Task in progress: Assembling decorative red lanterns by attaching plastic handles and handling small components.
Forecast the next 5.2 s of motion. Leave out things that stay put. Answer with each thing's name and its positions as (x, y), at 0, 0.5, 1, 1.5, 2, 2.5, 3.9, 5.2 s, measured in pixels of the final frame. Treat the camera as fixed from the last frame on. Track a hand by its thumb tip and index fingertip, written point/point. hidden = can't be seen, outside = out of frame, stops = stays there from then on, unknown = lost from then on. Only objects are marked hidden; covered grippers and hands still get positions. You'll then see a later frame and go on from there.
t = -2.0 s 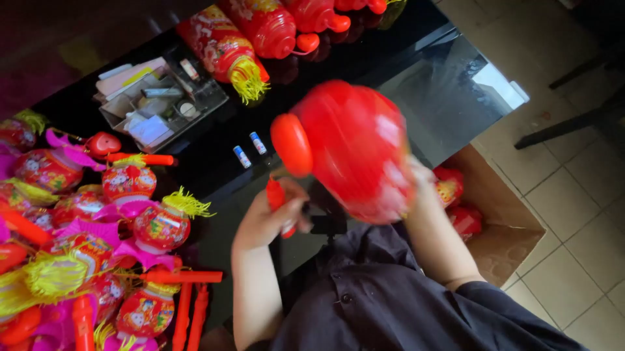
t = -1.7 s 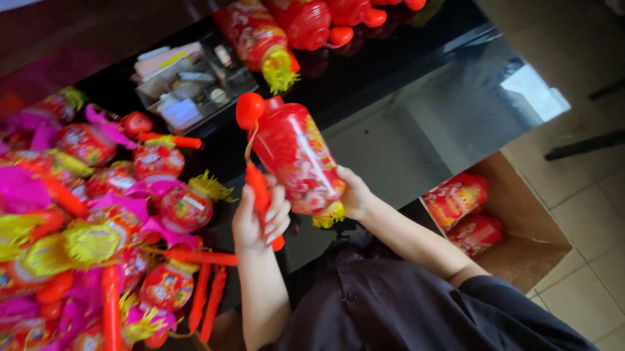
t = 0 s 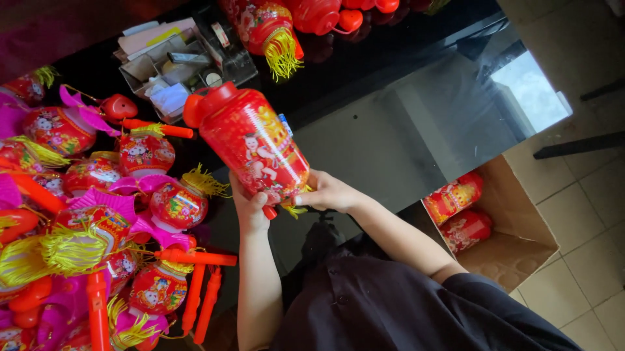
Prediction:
red cylindrical lantern with yellow tassel: (255, 144) (230, 143) (242, 143) (236, 141) (241, 141) (237, 141) (251, 142) (240, 140)
left hand: (269, 192)/(239, 155) (249, 183)/(229, 154) (261, 183)/(232, 159) (251, 185)/(231, 164) (266, 181)/(230, 161) (252, 181)/(230, 162) (267, 189)/(241, 157) (259, 191)/(233, 159)
right hand: (287, 198)/(282, 181) (321, 197)/(309, 203) (304, 204)/(283, 202) (325, 200)/(319, 207) (293, 192)/(295, 184) (299, 181)/(302, 168) (294, 211)/(276, 152) (334, 200)/(307, 198)

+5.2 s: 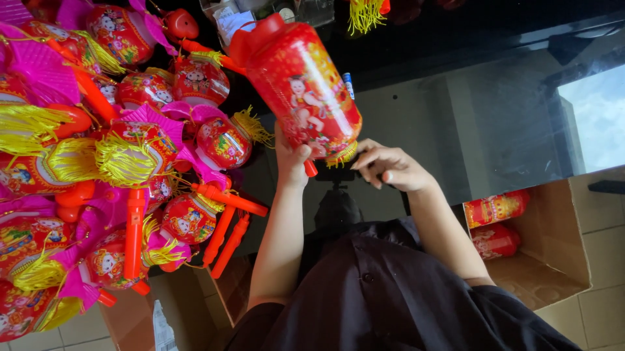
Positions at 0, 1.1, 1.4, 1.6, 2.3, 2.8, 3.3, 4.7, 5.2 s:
red cylindrical lantern with yellow tassel: (304, 90) (320, 98) (315, 94) (309, 93) (295, 90) (307, 89) (308, 94) (357, 132) (326, 116)
red plastic lantern handle: (309, 167) (316, 174) (316, 173) (313, 171) (304, 168) (311, 168) (307, 170) (294, 141) (288, 125)
left hand: (312, 150)/(289, 108) (328, 156)/(299, 109) (337, 153)/(299, 113) (329, 151)/(295, 111) (303, 145)/(282, 102) (328, 146)/(290, 110) (319, 148)/(290, 112) (320, 148)/(316, 124) (319, 133)/(308, 110)
right hand: (388, 179)/(356, 170) (333, 190)/(356, 110) (329, 159)/(344, 135) (342, 156)/(340, 164) (372, 166)/(368, 144) (314, 160)/(327, 133) (348, 170)/(341, 146) (384, 125)/(347, 119) (359, 136)/(354, 91)

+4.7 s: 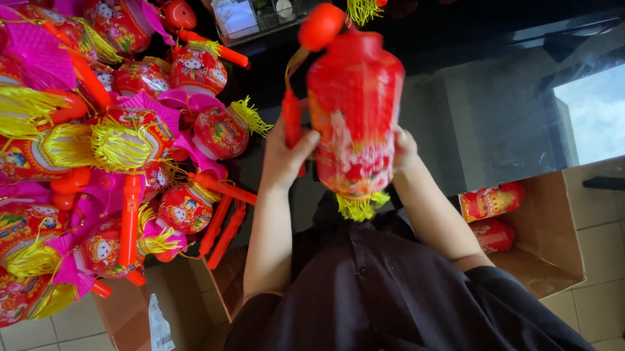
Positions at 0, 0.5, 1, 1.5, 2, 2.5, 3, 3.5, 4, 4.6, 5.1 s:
red cylindrical lantern with yellow tassel: (354, 119) (324, 104) (328, 107) (330, 107) (332, 104) (332, 102) (329, 105) (322, 120) (326, 109) (316, 102) (332, 106)
red plastic lantern handle: (292, 127) (287, 113) (285, 106) (291, 119) (288, 120) (290, 117) (290, 115) (281, 108) (288, 115) (272, 101) (291, 119)
left hand: (318, 134)/(314, 110) (317, 120)/(306, 99) (293, 118)/(301, 91) (307, 119)/(302, 92) (292, 111)/(299, 90) (302, 115)/(302, 97) (310, 121)/(299, 88) (286, 120)/(302, 95) (307, 122)/(287, 84) (288, 104)/(293, 88) (300, 110)/(303, 92)
right hand: (382, 113)/(345, 108) (357, 123)/(352, 80) (368, 118)/(343, 100) (371, 104)/(362, 83) (366, 126)/(359, 80) (374, 105)/(351, 92) (368, 117)/(359, 78) (365, 124)/(346, 103) (365, 138)/(349, 87) (363, 114)/(356, 80) (367, 132)/(347, 87)

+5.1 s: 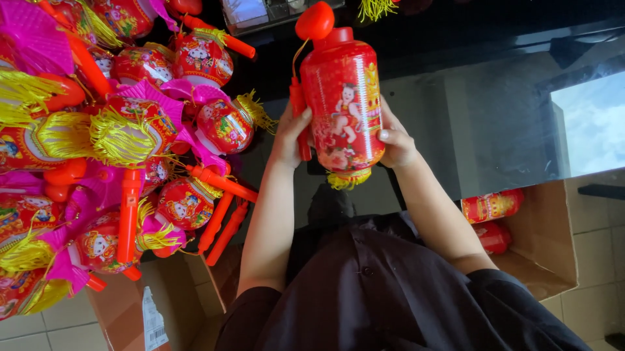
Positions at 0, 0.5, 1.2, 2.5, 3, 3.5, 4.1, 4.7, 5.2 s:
red cylindrical lantern with yellow tassel: (343, 105) (332, 103) (334, 120) (361, 126) (380, 149) (372, 142) (372, 131) (374, 126) (350, 120)
red plastic lantern handle: (300, 117) (288, 109) (288, 103) (304, 144) (317, 161) (316, 161) (317, 154) (320, 155) (303, 148)
left hand: (310, 108)/(312, 90) (320, 118)/(294, 84) (305, 116)/(308, 91) (345, 178)/(309, 87) (356, 185)/(333, 113) (353, 186)/(335, 114) (354, 180)/(338, 108) (351, 180)/(338, 109) (343, 170)/(317, 108)
right hand: (378, 135)/(359, 87) (373, 124)/(368, 82) (373, 128)/(357, 92) (395, 122)/(391, 90) (389, 129)/(372, 99) (380, 137)/(358, 122) (386, 127)/(363, 115) (379, 133)/(357, 120) (389, 111)/(353, 64)

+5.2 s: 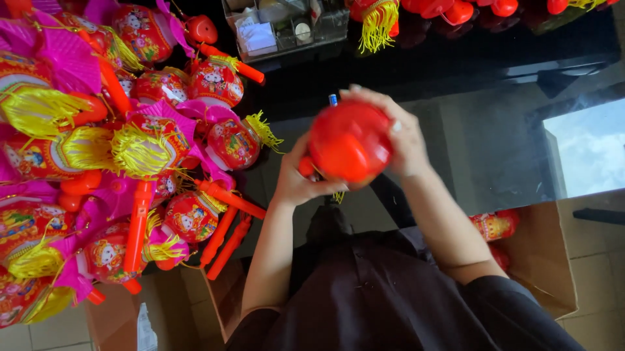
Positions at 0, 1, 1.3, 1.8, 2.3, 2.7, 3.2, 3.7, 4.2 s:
red cylindrical lantern with yellow tassel: (352, 141) (317, 160) (300, 149) stops
red plastic lantern handle: (307, 167) (351, 140) (354, 138) (385, 136) (365, 133) (357, 139) (368, 147) (368, 144) (366, 142)
left hand: (343, 188)/(321, 131) (340, 120)/(336, 106) (357, 113)/(345, 106) (377, 133)/(356, 119) (342, 116)/(344, 103) (341, 123)/(348, 112) (340, 126)/(348, 117) (339, 123)/(346, 115) (336, 121)/(344, 113)
right hand: (386, 134)/(354, 93) (385, 129)/(364, 132) (378, 170)/(369, 141) (401, 151)/(399, 140) (391, 150)/(385, 139) (373, 157)/(366, 172) (377, 162)/(383, 161) (392, 163)/(380, 163) (378, 161)/(385, 159)

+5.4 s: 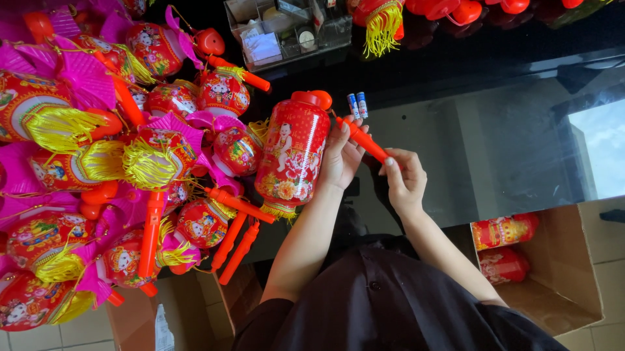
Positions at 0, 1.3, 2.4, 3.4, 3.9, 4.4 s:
red plastic lantern handle: (366, 142) (368, 145) (363, 138) (361, 155) (364, 158) (365, 160)
blue and white AA battery: (362, 104) (362, 104) (362, 104) (362, 99) (387, 129) hidden
left hand: (343, 126)/(349, 117) (341, 126)/(348, 116) (370, 134)/(360, 128) (351, 132)/(359, 137) (359, 135)/(362, 140) (358, 140)/(359, 142)
right hand: (389, 158)/(387, 149) (382, 160)/(389, 148) (361, 158)/(369, 146) (365, 112)/(372, 103) (395, 118)/(392, 112) (368, 120)/(363, 122)

